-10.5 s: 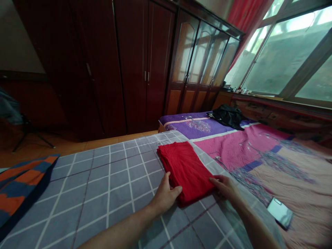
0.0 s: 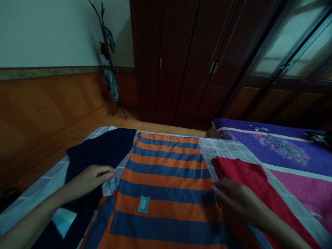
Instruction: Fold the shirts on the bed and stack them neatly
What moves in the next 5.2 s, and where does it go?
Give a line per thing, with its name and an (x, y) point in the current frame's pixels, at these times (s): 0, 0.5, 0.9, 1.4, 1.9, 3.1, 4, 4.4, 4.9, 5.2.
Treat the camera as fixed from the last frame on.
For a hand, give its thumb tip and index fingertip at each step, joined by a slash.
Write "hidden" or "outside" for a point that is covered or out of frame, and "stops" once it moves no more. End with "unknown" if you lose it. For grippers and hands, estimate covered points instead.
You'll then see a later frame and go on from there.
orange and blue striped shirt: (163, 194) (164, 182) (164, 179) (162, 176) (164, 177) (165, 174) (166, 178) stops
right hand: (217, 192)/(209, 186) (198, 148)/(198, 150) (197, 142)/(197, 147) (192, 144)/(194, 140) (203, 141)/(202, 144) (205, 136)/(204, 136) (199, 141)/(201, 144) (197, 140)/(198, 142) (198, 140)/(199, 140) (201, 139)/(201, 139)

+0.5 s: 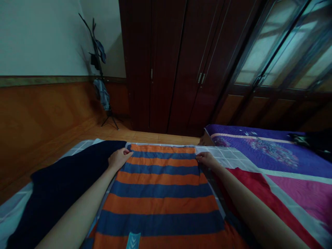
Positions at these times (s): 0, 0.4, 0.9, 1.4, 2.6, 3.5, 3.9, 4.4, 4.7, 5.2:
orange and blue striped shirt: (160, 204) (159, 200) (157, 195) (160, 196) (160, 193) (162, 198) (163, 196) (164, 197) (164, 196) (164, 194)
left hand: (132, 152)/(130, 154) (129, 151)/(128, 153) (130, 152)/(127, 149) (127, 149)/(126, 147) (127, 146)/(125, 143) (130, 151)/(128, 150) (130, 151)/(128, 144) (130, 153)/(131, 154) (132, 144)/(132, 143) (140, 148)/(141, 141)
right hand: (196, 158)/(196, 160) (193, 151)/(194, 157) (189, 154)/(190, 150) (199, 150)/(199, 153) (201, 145)/(200, 144) (195, 150)/(198, 153) (194, 150)/(194, 151) (194, 149)/(195, 149) (197, 148)/(197, 148) (192, 148)/(194, 142)

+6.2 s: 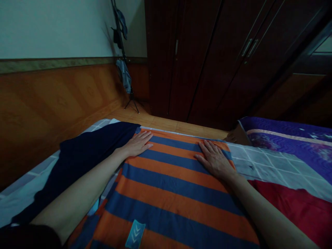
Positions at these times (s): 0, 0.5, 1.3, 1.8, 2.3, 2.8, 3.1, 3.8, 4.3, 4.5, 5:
orange and blue striped shirt: (174, 190) (174, 190) (174, 190) (169, 205) (180, 235) (180, 235) (180, 235) (180, 235) (180, 235) (180, 235) outside
navy shirt with light blue trim: (78, 163) (66, 180) (63, 178) (44, 190) stops
left hand: (151, 144)/(152, 135) (95, 207)/(89, 210) (106, 155)/(117, 149) (72, 229)/(53, 246) (102, 201)/(97, 203) (106, 188)/(102, 193) (126, 186)/(131, 170) (129, 190)/(132, 170) (128, 192)/(131, 171) (127, 191)/(131, 171) (132, 198)/(136, 173)
right hand: (197, 155)/(200, 143) (198, 157)/(197, 145) (202, 157)/(195, 151) (202, 157)/(195, 152) (197, 158)/(196, 149) (196, 158)/(196, 148) (197, 159)/(197, 147) (200, 166)/(203, 152) outside outside outside

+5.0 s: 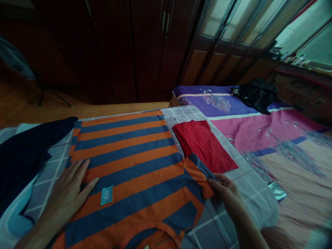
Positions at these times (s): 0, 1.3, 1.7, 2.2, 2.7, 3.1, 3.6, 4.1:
orange and blue striped shirt: (131, 168) (129, 169) (128, 169) (127, 168) (126, 168) (123, 169) (125, 171) (125, 171)
left hand: (96, 177)/(92, 160) (176, 189)/(183, 192) (174, 174)/(172, 158) (171, 163)/(175, 162) (184, 187)/(182, 184) (186, 199)/(189, 182) (188, 214)/(190, 175) (178, 174)/(181, 158)
right hand: (207, 177)/(208, 176) (188, 196)/(179, 187) (193, 209)/(186, 194) (206, 206)/(203, 202) (206, 207)/(203, 205) (207, 206)/(204, 205) (192, 214)/(187, 208) (180, 197)/(183, 201)

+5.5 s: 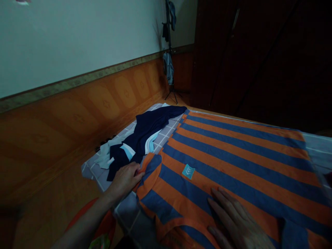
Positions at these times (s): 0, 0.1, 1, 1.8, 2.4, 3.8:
orange and blue striped shirt: (220, 169) (220, 170) (221, 170) (227, 173) stops
left hand: (143, 172)/(138, 177) (142, 171)/(139, 176) (142, 170)/(139, 167) (150, 200)/(170, 183) (133, 186)/(138, 188) (172, 182)/(174, 161)
right hand: (215, 228)/(208, 199) (216, 230)/(208, 200) (229, 239)/(212, 217) (214, 226)/(208, 201) (218, 228)/(209, 201) (218, 226)/(209, 202)

